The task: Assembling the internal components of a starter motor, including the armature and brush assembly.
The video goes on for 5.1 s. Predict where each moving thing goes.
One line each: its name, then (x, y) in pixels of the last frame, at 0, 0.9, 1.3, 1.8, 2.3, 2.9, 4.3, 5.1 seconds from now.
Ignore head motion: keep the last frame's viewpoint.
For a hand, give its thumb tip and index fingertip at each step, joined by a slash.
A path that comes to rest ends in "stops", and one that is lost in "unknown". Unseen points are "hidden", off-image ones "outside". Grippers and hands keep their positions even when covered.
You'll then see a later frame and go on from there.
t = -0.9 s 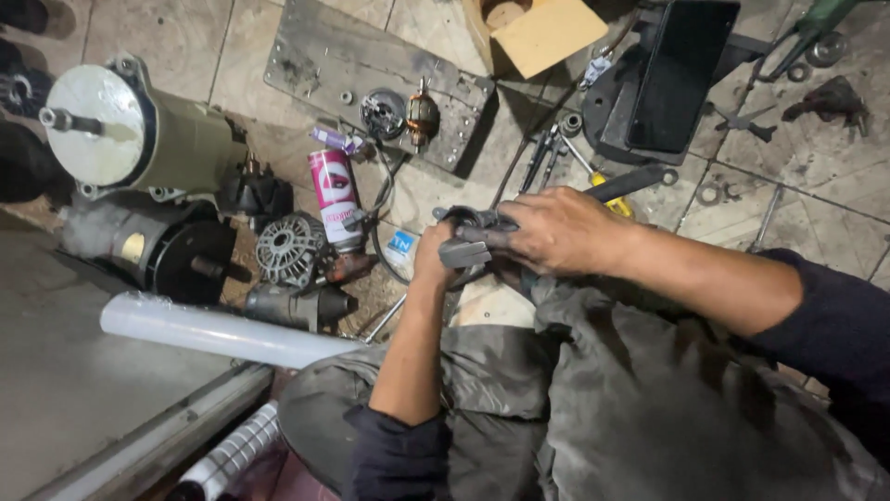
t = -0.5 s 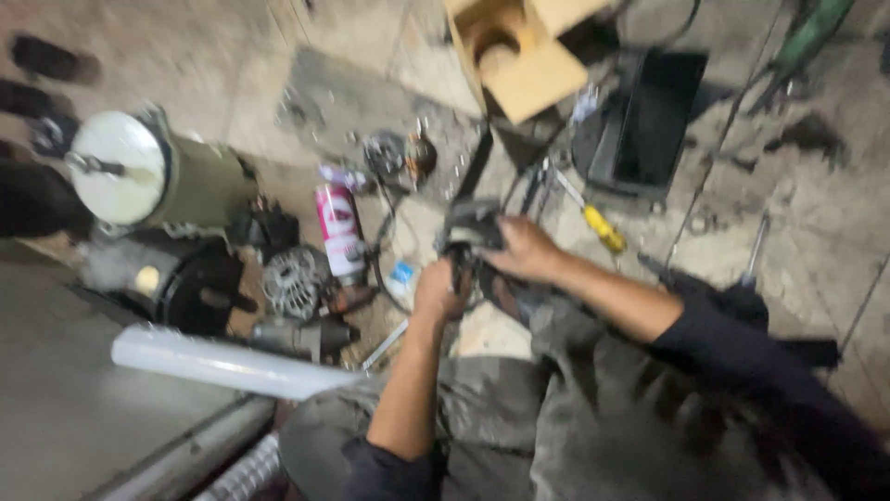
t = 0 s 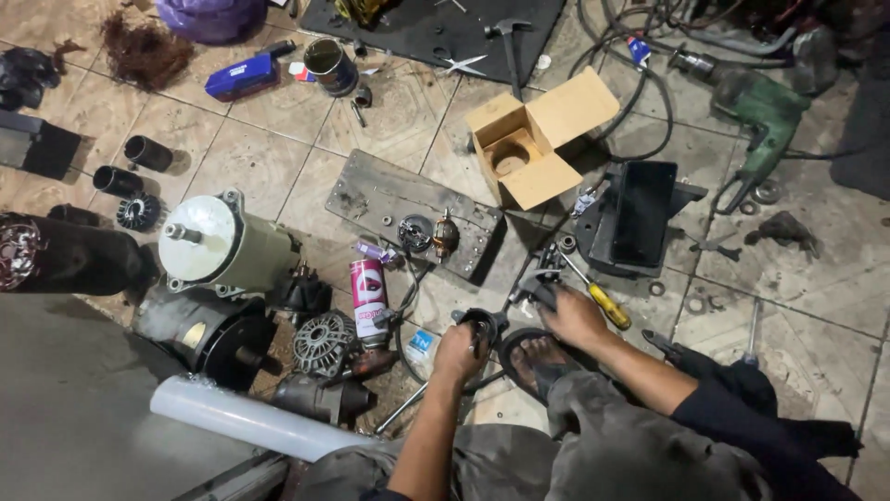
claw hammer with dark handle: (548, 296) (549, 305) (549, 305) (550, 309) (552, 312) (522, 335) (531, 320) (573, 310)
right hand: (540, 311)/(551, 294) (486, 328)/(493, 325) (489, 326)/(492, 326) (518, 316)/(524, 295) (559, 326)/(566, 288) (516, 353)/(515, 330) (525, 340)/(535, 324) (567, 318)/(568, 305)

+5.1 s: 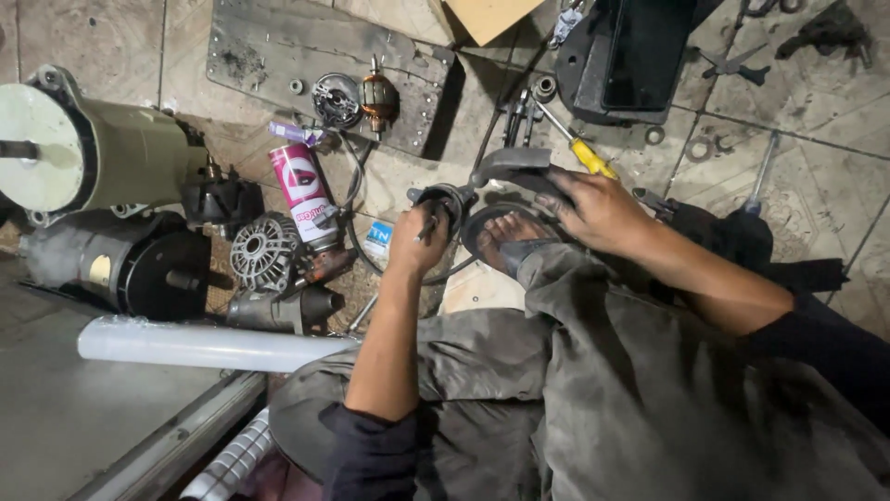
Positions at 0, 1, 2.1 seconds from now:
claw hammer with dark handle: (553, 184) (525, 186) (526, 194)
right hand: (547, 198)/(547, 180) (460, 227)/(447, 188) (541, 212)/(552, 192)

